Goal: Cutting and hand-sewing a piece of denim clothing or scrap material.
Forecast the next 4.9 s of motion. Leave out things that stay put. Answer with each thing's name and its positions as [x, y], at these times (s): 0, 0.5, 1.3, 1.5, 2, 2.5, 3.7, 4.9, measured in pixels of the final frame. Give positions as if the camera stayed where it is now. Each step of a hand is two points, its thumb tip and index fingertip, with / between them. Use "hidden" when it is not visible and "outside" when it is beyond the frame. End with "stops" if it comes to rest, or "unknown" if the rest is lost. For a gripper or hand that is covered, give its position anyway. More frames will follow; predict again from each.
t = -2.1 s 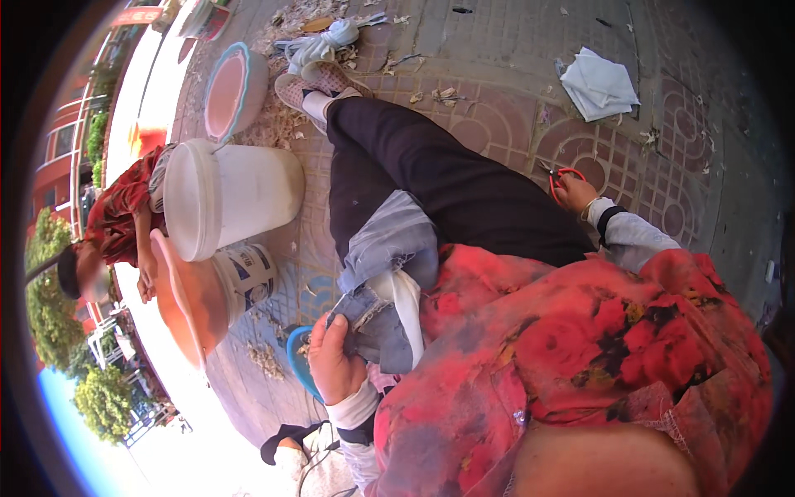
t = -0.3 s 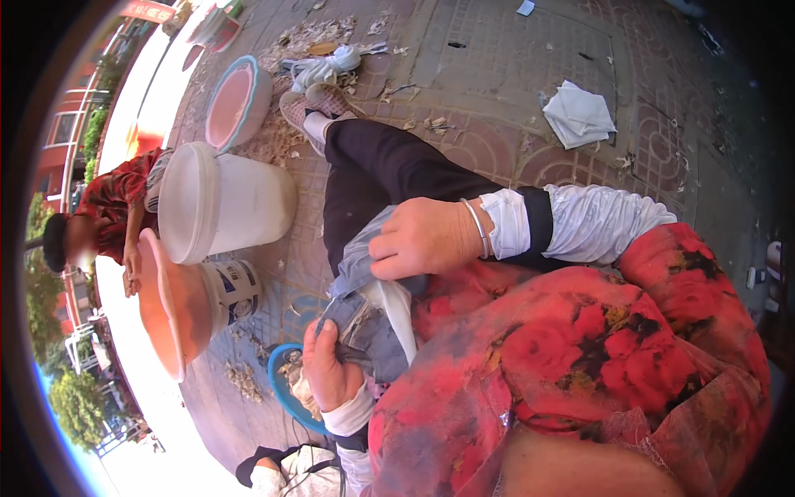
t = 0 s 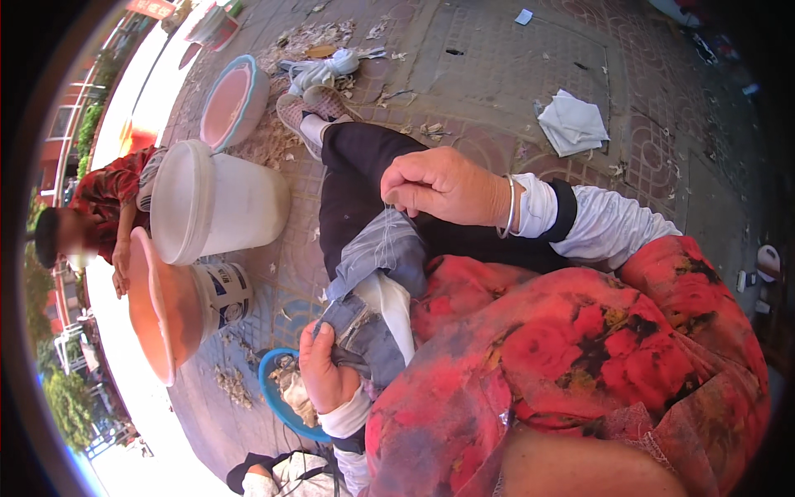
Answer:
blue denim garment with zipper: [375, 288] [376, 291] [373, 310] [372, 313] [375, 294] [379, 295] [391, 338] [396, 324]
loose strand of thread: [388, 229] [429, 148] hidden hidden hidden hidden hidden hidden
left hand: [324, 325]/[325, 320] [331, 333]/[328, 326] [337, 336]/[332, 329] [340, 340]/[334, 330] [339, 343]/[334, 334] [367, 318]/[363, 307] [366, 334]/[365, 315] [369, 330]/[361, 304]
right hand: [393, 197]/[391, 199] [441, 107]/[432, 108] [375, 276]/[354, 271] [373, 286]/[367, 279] [455, 106]/[462, 124] [409, 287]/[386, 258] [397, 321]/[397, 305] [386, 306]/[384, 298]

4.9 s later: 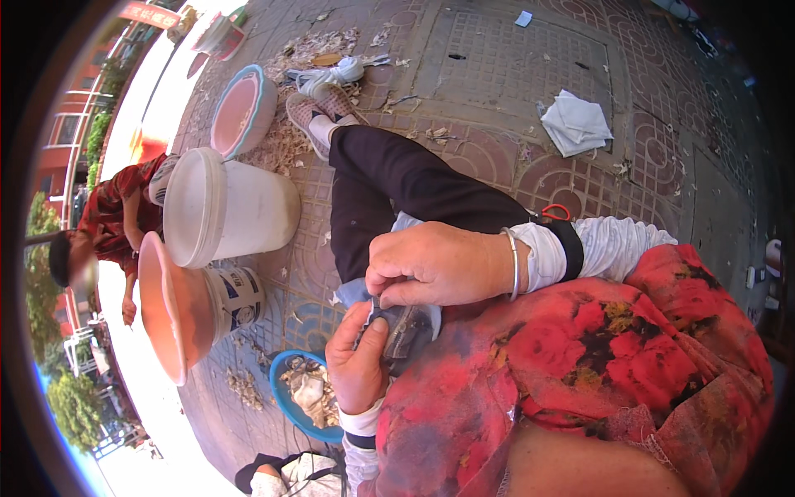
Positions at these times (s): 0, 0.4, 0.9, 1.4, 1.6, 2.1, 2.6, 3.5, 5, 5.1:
blue denim garment with zipper: [400, 318] [398, 308] [397, 314] [402, 285] [404, 280] [379, 291] [410, 257] [396, 272] [378, 309] [378, 309]
red-handled scissors: [554, 212] [554, 212] [554, 212] [554, 212] [554, 212] [536, 223] [551, 227] [547, 210] [393, 283] [393, 285]
left hand: [374, 325]/[367, 300] [374, 322]/[368, 297] [379, 319]/[377, 296] [371, 326]/[371, 301] [368, 322]/[369, 299] [339, 321]/[335, 305] [360, 284]/[345, 259] [346, 298]/[342, 293] [331, 313]/[336, 308] [333, 313]/[336, 309]
right hand: [390, 300]/[388, 292] [381, 280]/[382, 270] [388, 293]/[387, 285] [402, 218]/[405, 222] [517, 101]/[517, 128] [555, 235]/[563, 228] [560, 246]/[564, 229] [546, 220]/[552, 199] [396, 296]/[388, 280] [400, 292]/[389, 278]

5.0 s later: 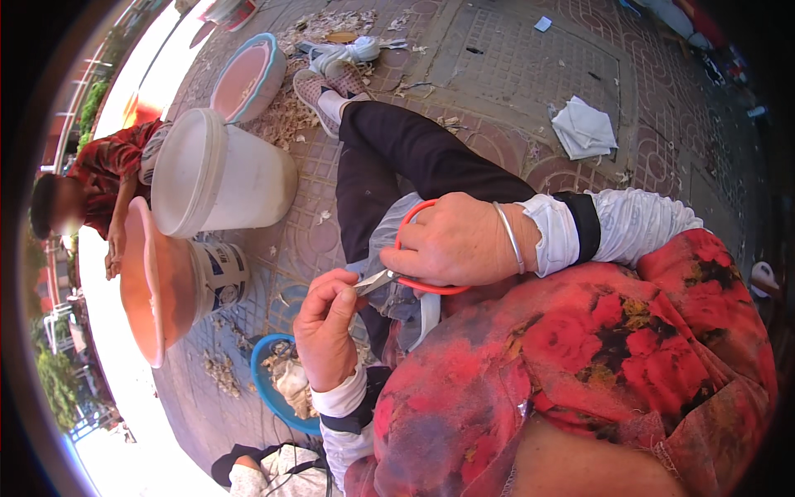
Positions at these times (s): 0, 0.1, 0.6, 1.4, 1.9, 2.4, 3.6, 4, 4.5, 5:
blue denim garment with zipper: [397, 288] [397, 288] [400, 265] [403, 267] [401, 264] [403, 267] [399, 267] [397, 269] [398, 262] [399, 261]
red-handled scissors: [410, 263] [410, 265] [417, 285] [437, 254] [444, 264] [446, 269] [436, 281] [425, 273] [438, 266] [440, 267]
left hand: [345, 290]/[350, 285] [347, 290]/[350, 286] [324, 281]/[334, 279] [380, 275]/[380, 264] [360, 285]/[365, 265] [363, 293]/[368, 268] [356, 292]/[364, 269] [367, 288]/[377, 263] [361, 290]/[365, 262] [361, 291]/[363, 263]
right hand: [419, 275]/[413, 257] [424, 272]/[414, 255] [425, 300]/[412, 269] [432, 293]/[420, 264] [431, 281]/[460, 298] [427, 293]/[454, 306] [425, 313]/[434, 307] [415, 307]/[412, 288] [417, 289]/[435, 297] [419, 290]/[433, 299]

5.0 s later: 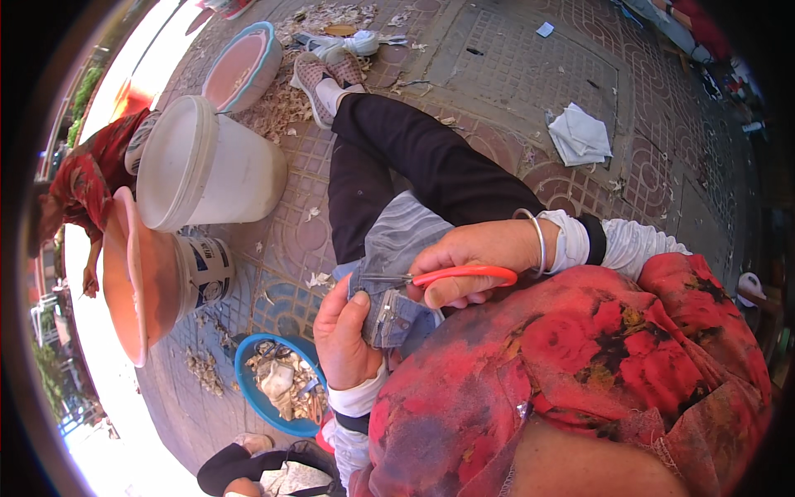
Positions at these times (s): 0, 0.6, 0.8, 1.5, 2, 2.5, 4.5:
red-handled scissors: [439, 273] [435, 275] [436, 275] [431, 275] [430, 263] [446, 282] [446, 177]
left hand: [356, 298]/[359, 268] [355, 300]/[358, 271] [356, 300]/[358, 271] [354, 295]/[356, 266] [366, 294]/[370, 269] [353, 302]/[354, 284] [369, 312]/[367, 300]
right hand: [422, 301]/[433, 307] [421, 303]/[429, 308] [420, 302]/[430, 309] [418, 300]/[425, 305] [417, 292]/[424, 295] [441, 316]/[442, 312] [431, 162]/[410, 179]

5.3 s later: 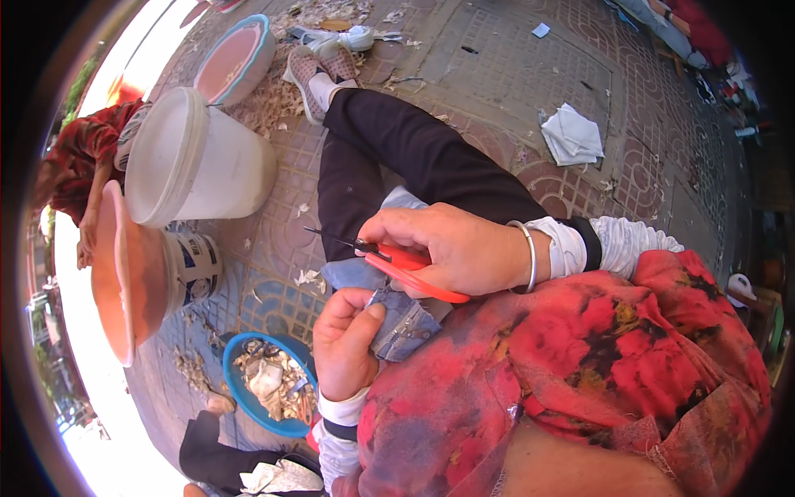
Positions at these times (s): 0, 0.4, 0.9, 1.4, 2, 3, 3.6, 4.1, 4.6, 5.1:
blue denim garment with zipper: [395, 298] [398, 288] [398, 270] [398, 270] [398, 269] [397, 269] [392, 274] stops
red-handled scissors: [391, 262] [411, 230] [457, 304] [450, 300] [450, 300] [448, 299] [430, 272] [459, 313] [446, 308] [442, 303]
left hand: [373, 309]/[376, 294] [378, 317]/[376, 294] [377, 321]/[365, 297] [376, 320]/[363, 296] [376, 320]/[364, 296] [376, 321]/[364, 298] [403, 324]/[401, 310] [359, 323]/[351, 303] stops
right hand: [391, 284]/[365, 248] [410, 279]/[386, 209] [457, 339]/[444, 326] [444, 331]/[448, 329] [450, 336]/[435, 321] [446, 334]/[440, 328] [421, 302]/[415, 295] [465, 349]/[436, 335] [443, 341]/[437, 335] [436, 336]/[432, 330]

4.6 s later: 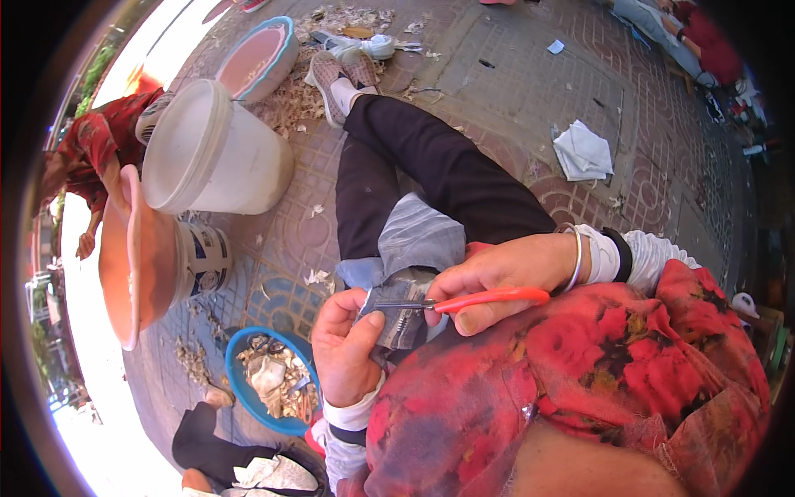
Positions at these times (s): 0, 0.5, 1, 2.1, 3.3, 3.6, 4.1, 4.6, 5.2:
blue denim garment with zipper: [407, 268] [405, 268] [404, 267] [388, 289] [387, 277] stops
red-handled scissors: [458, 302] [454, 297] [453, 308] [462, 290] [431, 302] [430, 302] [429, 280] [432, 309] [432, 308]
left hand: [372, 317]/[366, 296] [372, 313]/[367, 294] [371, 313]/[367, 298] [342, 327]/[345, 304] [353, 324]/[353, 294] [355, 324]/[353, 293] [349, 328]/[354, 293] stops
right hand: [455, 332]/[448, 330] [449, 326]/[443, 325] [453, 344]/[433, 317] [461, 308]/[447, 307] [422, 333]/[419, 323] [420, 338]/[417, 322] [421, 290]/[410, 297] [425, 344]/[422, 330] [423, 342]/[420, 330]

